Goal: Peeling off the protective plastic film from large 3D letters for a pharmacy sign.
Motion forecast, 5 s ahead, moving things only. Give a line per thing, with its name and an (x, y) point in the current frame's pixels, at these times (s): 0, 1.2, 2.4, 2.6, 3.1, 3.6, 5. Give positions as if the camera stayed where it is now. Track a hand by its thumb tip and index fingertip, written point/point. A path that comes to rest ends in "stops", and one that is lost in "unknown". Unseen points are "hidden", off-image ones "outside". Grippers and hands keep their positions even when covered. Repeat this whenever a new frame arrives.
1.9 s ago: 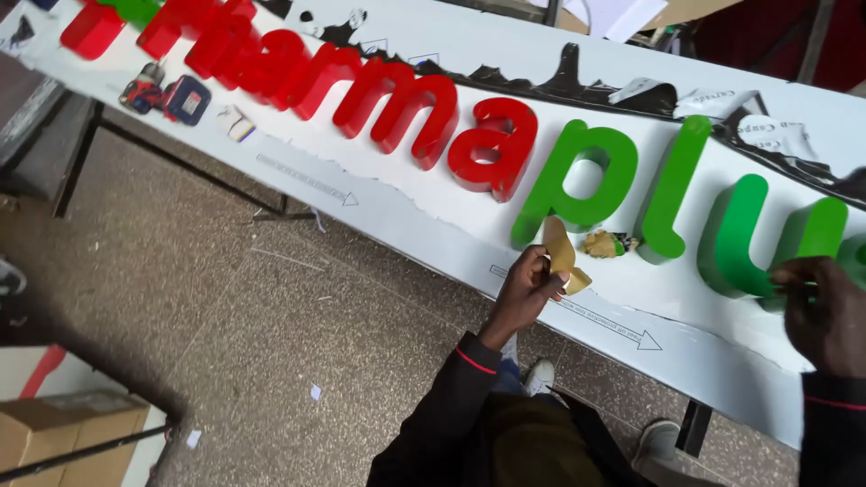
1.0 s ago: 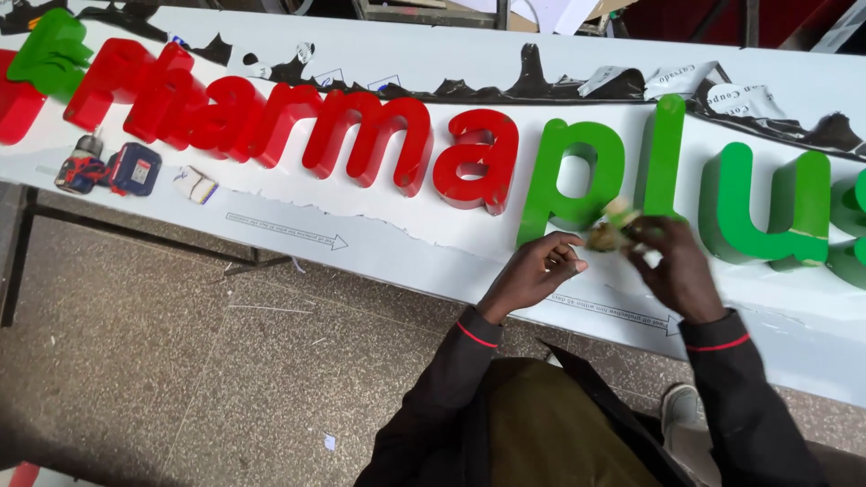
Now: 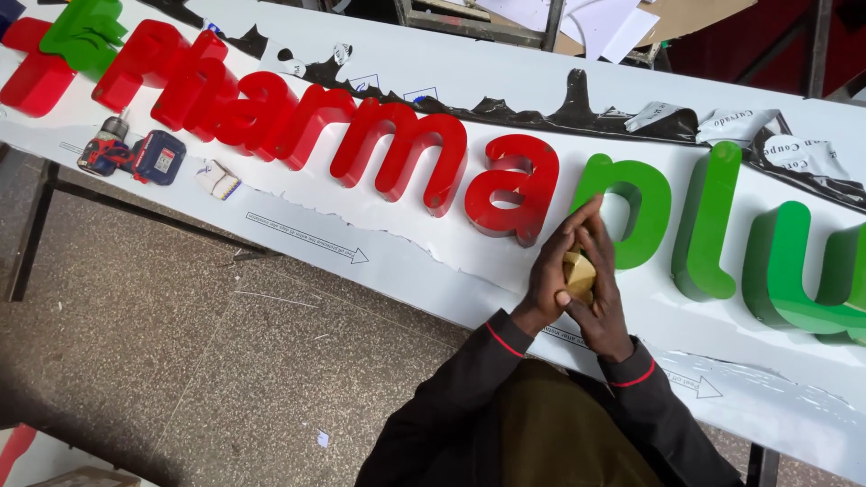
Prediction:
crumpled wad of peeled film: (578, 276) (615, 220) (605, 224) (606, 225) (607, 225) (606, 225) (621, 214)
left hand: (574, 232)/(596, 198) (504, 162)/(511, 163) (522, 235)/(526, 237) (522, 235)/(525, 238) (523, 236)/(525, 240) (529, 242)/(527, 242) (524, 232)/(525, 239)
right hand: (557, 289)/(577, 229) (585, 214)/(597, 202) (578, 213)/(589, 208) (578, 213)/(589, 208) (577, 216)/(587, 210) (579, 217)/(588, 211) (596, 203)/(605, 198)

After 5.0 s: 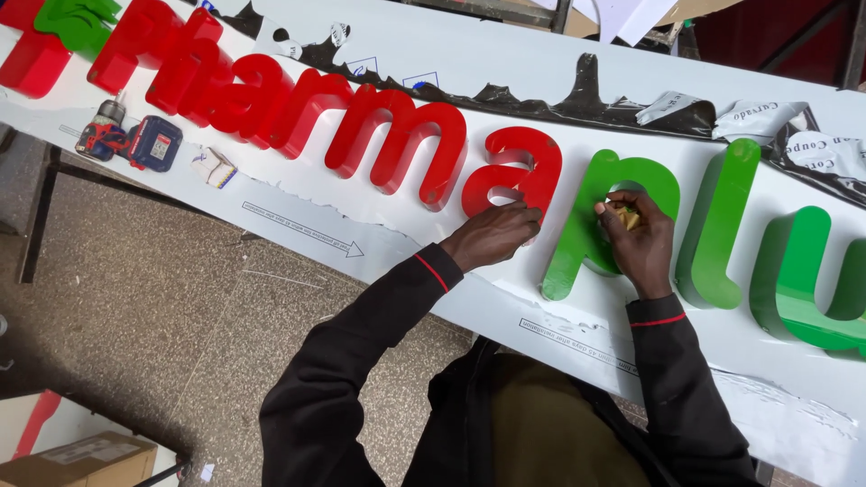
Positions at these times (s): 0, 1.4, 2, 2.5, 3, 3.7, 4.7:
crumpled wad of peeled film: (625, 216) (655, 211) (646, 221) (646, 223) (639, 224) (647, 223) (619, 236)
right hand: (599, 205)/(610, 199) (621, 202)/(625, 194) (615, 209)/(623, 203) (616, 210)/(625, 204) (613, 213)/(622, 203) (621, 210)/(624, 210) (608, 211)/(621, 215)

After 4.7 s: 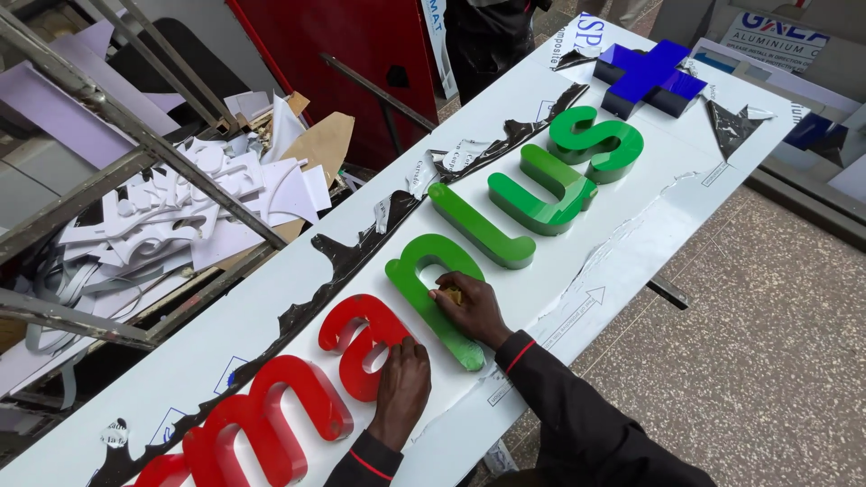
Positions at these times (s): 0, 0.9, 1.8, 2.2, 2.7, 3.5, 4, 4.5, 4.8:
crumpled wad of peeled film: (453, 295) (453, 296) (455, 296) (453, 296) (456, 296) (459, 301) (464, 302) (401, 365) (457, 330)
red and tan film strip: hidden hidden hidden hidden (398, 343) (361, 328) (304, 332) (380, 366) hidden
left hand: (413, 358)/(415, 356) (415, 367)/(421, 363) (415, 360)/(418, 359) (410, 355)/(415, 354) (404, 351)/(400, 355) (336, 330)/(335, 331) (262, 343)/(263, 345) (379, 369)/(386, 366) (378, 346)/(376, 334)
right hand: (431, 293)/(439, 285) (432, 294)/(439, 288) (431, 295)/(439, 290) (431, 294)/(439, 289) (433, 293)/(440, 285) (435, 299)/(443, 288) (438, 299)/(446, 289) (378, 375)/(365, 347) (447, 310)/(447, 297)

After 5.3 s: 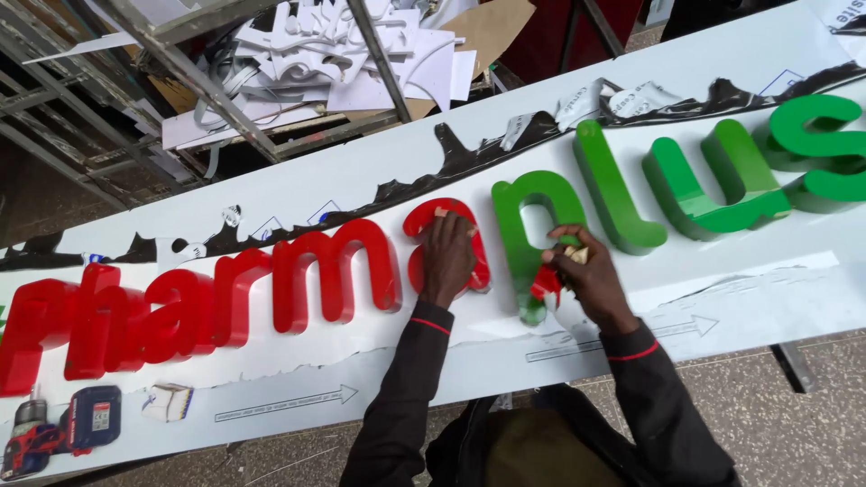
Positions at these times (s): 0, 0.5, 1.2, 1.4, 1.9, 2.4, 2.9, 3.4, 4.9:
crumpled wad of peeled film: (562, 268) (666, 227) (550, 269) (506, 268) (425, 303) (532, 300) (562, 312) (495, 321) (498, 279)
red and tan film strip: (444, 214) (433, 205) (404, 223) (400, 232) (401, 285) hidden hidden hidden hidden
left hand: (468, 236)/(470, 230) (411, 200)/(414, 200) (378, 211)/(384, 210) (363, 225)/(366, 227) (402, 278)/(409, 277) (434, 261)/(450, 245) (428, 247)/(437, 252) (397, 272)/(412, 266) (461, 272)/(467, 261)
right hand: (543, 258)/(549, 239) (660, 209)/(660, 179) (534, 261)/(527, 245) (484, 260)/(480, 246) (417, 293)/(424, 280) (536, 278)/(537, 280) (557, 297)/(549, 292) (472, 320)/(463, 270) (480, 263)/(480, 250)

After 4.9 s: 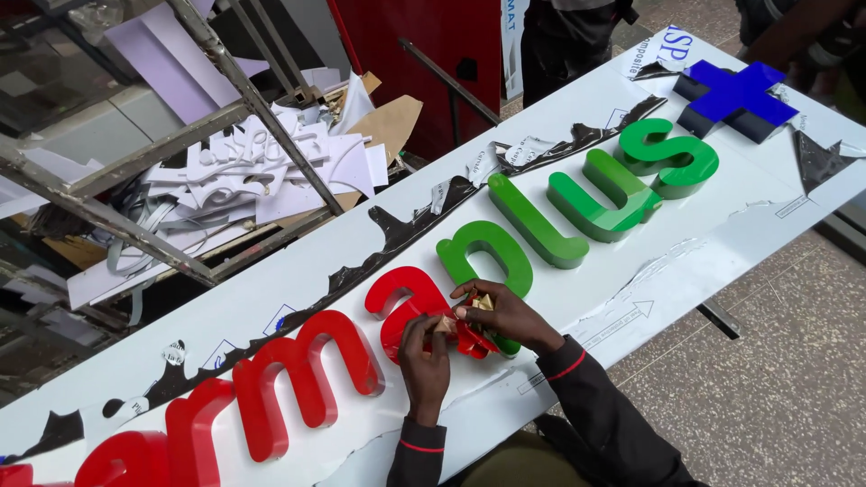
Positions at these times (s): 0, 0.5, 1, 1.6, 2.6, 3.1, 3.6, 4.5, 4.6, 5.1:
crumpled wad of peeled film: (476, 321) (497, 318) (521, 322) (510, 341) (489, 345) (527, 357) (530, 371) (550, 305) (534, 289) (449, 200)
left hand: (439, 328)/(441, 316) (473, 326)/(485, 298) (433, 340)/(436, 325) (448, 339)/(453, 338) (452, 348)/(455, 331) (515, 377)/(492, 324) (497, 328)/(498, 303) (514, 297)/(518, 294) (512, 296)/(514, 295) (516, 301)/(517, 303)
right hand: (456, 311)/(452, 301) (479, 306)/(474, 291) (493, 298)/(502, 309) (481, 315)/(484, 321) (471, 318)/(470, 327) (523, 313)/(522, 333) (503, 351)/(505, 326) (528, 263)/(534, 291) (527, 247)/(522, 266) (450, 191)/(451, 155)

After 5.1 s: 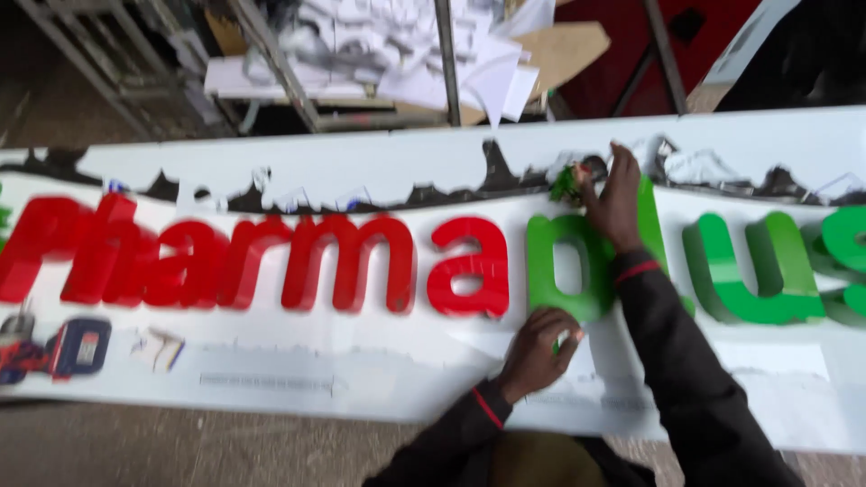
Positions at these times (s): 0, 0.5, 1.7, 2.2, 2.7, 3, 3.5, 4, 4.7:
crumpled wad of peeled film: (574, 181) (591, 182) stops
left hand: (579, 333)/(579, 334) (520, 249)/(520, 240) (525, 258)/(526, 252) (526, 255)/(527, 251) (527, 256)/(527, 252) (527, 256)/(526, 251) (523, 256)/(522, 250) (519, 255)/(520, 250) (521, 263)/(522, 258)
right hand: (582, 177)/(611, 140) (541, 232)/(540, 225) (538, 219)/(543, 224) (541, 225)/(540, 222) (542, 223)/(541, 221) (541, 225)/(540, 223) (542, 231)/(540, 224) (535, 227)/(535, 222) (531, 231)/(537, 227)

